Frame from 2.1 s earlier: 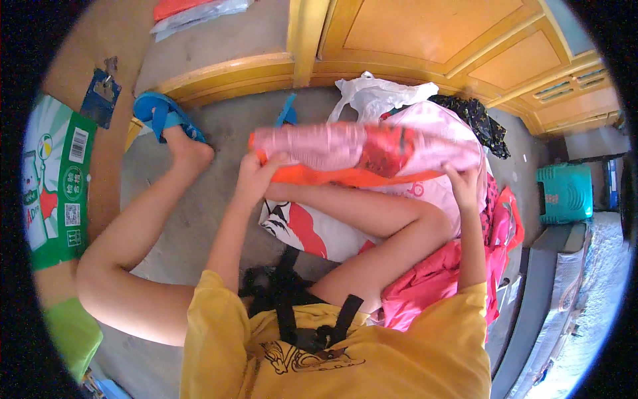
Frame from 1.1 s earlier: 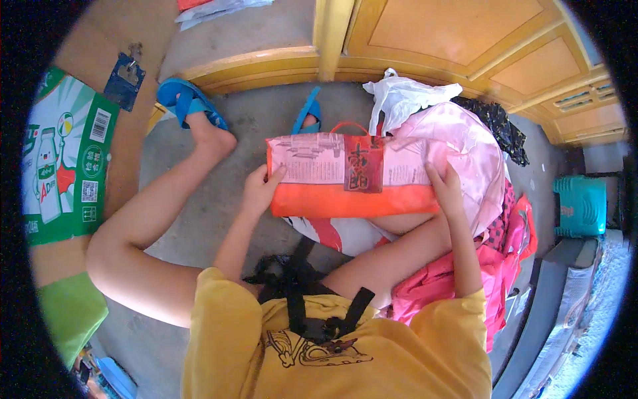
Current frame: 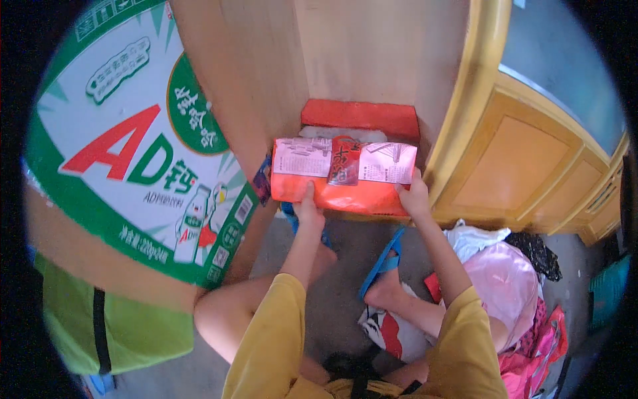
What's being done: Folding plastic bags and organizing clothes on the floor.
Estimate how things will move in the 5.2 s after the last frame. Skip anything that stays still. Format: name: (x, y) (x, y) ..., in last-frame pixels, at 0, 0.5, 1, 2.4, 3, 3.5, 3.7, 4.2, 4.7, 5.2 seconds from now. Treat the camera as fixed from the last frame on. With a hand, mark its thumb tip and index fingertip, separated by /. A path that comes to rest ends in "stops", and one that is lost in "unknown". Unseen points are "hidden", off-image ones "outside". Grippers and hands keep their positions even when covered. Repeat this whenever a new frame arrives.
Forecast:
orange and pink bag: (344, 178) (346, 164) (347, 171) (355, 164) stops
white plastic bag with QR code: (473, 238) (473, 238) (473, 238) (438, 302) (416, 294) (418, 310) (439, 304) (438, 332) (417, 314) (416, 299)
left hand: (311, 182)/(303, 181) (343, 166)/(332, 157) (329, 178)/(322, 155) (417, 286)/(424, 269) (350, 278)/(373, 269) (415, 301)/(419, 285) (432, 348)/(451, 335) (396, 361)/(401, 334) (366, 340)/(368, 336) (373, 361)/(368, 358)
right hand: (398, 186)/(408, 171) (396, 173)/(403, 156) (364, 180)/(381, 161) (450, 332)/(447, 329) (413, 362)/(420, 347) (433, 361)/(454, 340) (465, 347)/(481, 333) (478, 392)/(501, 390) (459, 362)/(479, 346) (459, 321)/(471, 314)

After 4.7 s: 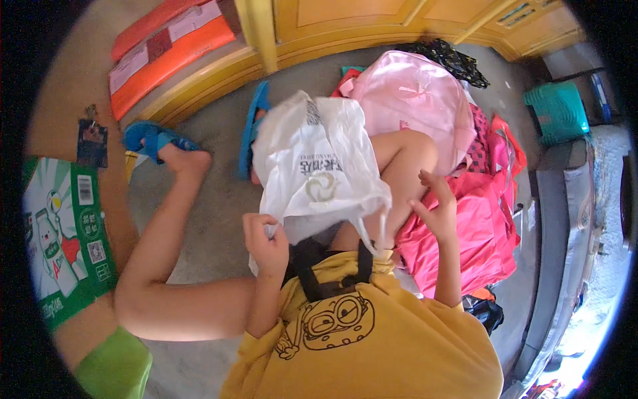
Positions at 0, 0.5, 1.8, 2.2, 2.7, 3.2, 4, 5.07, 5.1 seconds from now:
white plastic bag with QR code: (317, 165) (313, 147) (363, 93) (358, 126) (323, 123) (339, 115) (318, 159) (301, 150) (302, 149)
left hand: (281, 225)/(277, 221) (307, 243)/(298, 244) (252, 161)/(256, 140) (241, 113)/(253, 97) (188, 153)/(218, 132) (211, 166)/(212, 155) (228, 200)/(221, 201) (237, 179)/(223, 173) (237, 180)/(224, 173)
right hand: (409, 200)/(424, 173) (381, 151)/(392, 138) (410, 14)/(399, 15) (369, 19)/(367, 23) (380, 17)/(377, 13) (437, 129)/(427, 97) (389, 176)/(390, 170) (359, 174)/(366, 157) (357, 172)/(362, 157)

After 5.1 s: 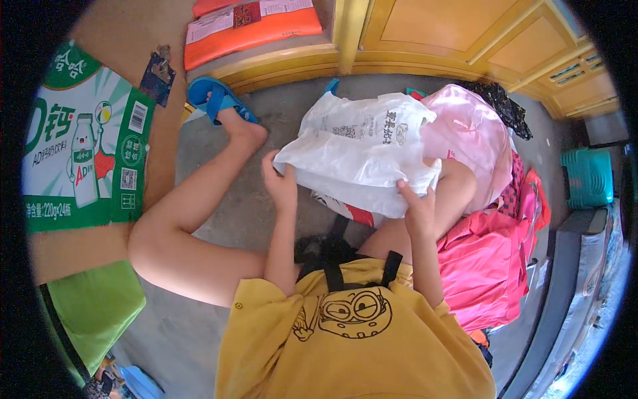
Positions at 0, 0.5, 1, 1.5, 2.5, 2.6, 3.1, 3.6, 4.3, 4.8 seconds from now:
white plastic bag with QR code: (361, 148) (375, 143) (375, 148) (335, 127) (348, 127) (336, 124) (275, 175) (279, 173) (308, 125) (422, 114)
left hand: (287, 162)/(276, 152) (289, 157)/(292, 154) (293, 141)/(291, 131) (250, 119)/(252, 111) (280, 149)/(274, 141) (285, 153)/(279, 145) (195, 196)/(183, 182) (185, 153)/(179, 139) (187, 83)/(176, 81) (390, 194)/(376, 178)
right hand: (402, 183)/(409, 172) (434, 199)/(433, 192) (408, 200)/(440, 177) (445, 193)/(451, 183) (434, 131)/(440, 114) (431, 127)/(437, 105) (376, 171)/(364, 157) (337, 177)/(345, 109) (428, 126)/(420, 131) (498, 175)/(489, 172)

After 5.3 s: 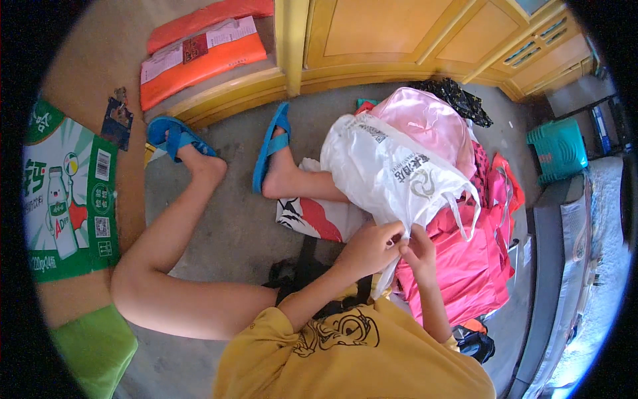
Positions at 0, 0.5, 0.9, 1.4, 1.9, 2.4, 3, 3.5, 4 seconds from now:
white plastic bag with QR code: (391, 170) (370, 193) (392, 187) (366, 178) (344, 174) (323, 165) (303, 177) (283, 190) (246, 218)
left hand: (399, 241)/(397, 233) (313, 180)/(293, 146) (323, 185)/(315, 160) (281, 187)/(280, 168) (266, 140)/(255, 142) (246, 145)/(246, 130) (214, 163)/(219, 147) (265, 211)/(272, 191) (121, 198)/(123, 188)
right hand: (408, 242)/(414, 225) (440, 226)/(423, 201) (452, 203)/(438, 183) (452, 190)/(464, 165) (408, 212)/(430, 172) (384, 200)/(404, 163) (420, 208)/(429, 173) (298, 199)/(290, 163) (377, 195)/(372, 187)

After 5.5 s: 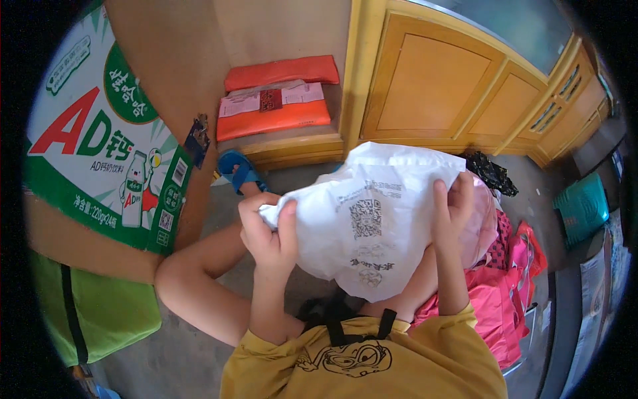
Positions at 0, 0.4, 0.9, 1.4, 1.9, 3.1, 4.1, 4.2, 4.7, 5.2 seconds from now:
white plastic bag with QR code: (364, 214) (349, 217) (333, 223) (328, 224) (337, 217) (346, 221) (342, 212) stops
left hand: (286, 203)/(270, 198) (236, 170)/(229, 174) (222, 164)/(218, 166) (216, 185)/(210, 183) (227, 193)/(215, 192) (312, 236)/(310, 234) (313, 241)/(313, 234) (324, 236)/(327, 227) (351, 249)/(354, 231) (337, 244)/(346, 234)
right hand: (436, 182)/(450, 163) (451, 162)/(450, 160) (424, 184)/(426, 161) (433, 176)/(431, 165) (443, 150)/(439, 145) (375, 203)/(383, 201) (367, 260)/(354, 251) (365, 260)/(351, 253) (358, 272)/(345, 269) (364, 257)/(365, 249)

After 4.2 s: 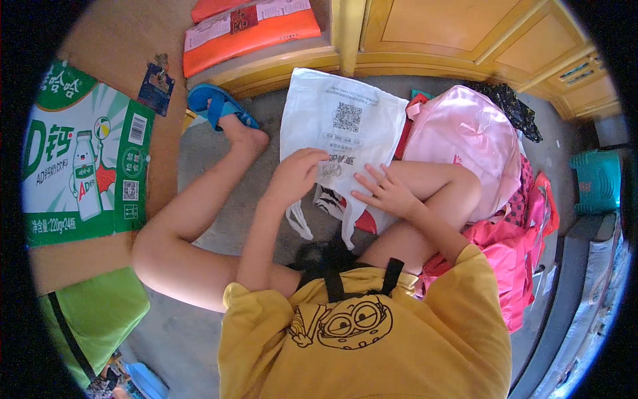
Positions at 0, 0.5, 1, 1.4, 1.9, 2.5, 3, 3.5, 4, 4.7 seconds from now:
left hand: (321, 170)/(325, 158) (355, 181)/(358, 161) (338, 176)/(349, 164) (362, 198)/(368, 168) (367, 170)/(378, 153) (369, 170)/(379, 152) (375, 167)/(378, 158) (375, 169)/(380, 157) (372, 169)/(376, 159) (302, 157)/(297, 149)
right hand: (371, 197)/(354, 189) (362, 210)/(348, 207) (369, 192)/(370, 183) (371, 182)/(381, 163) (333, 222)/(324, 210) (311, 210)/(308, 190) (298, 180)/(290, 164) (297, 178)/(288, 165) (305, 160)/(313, 157) (302, 161)/(309, 159)

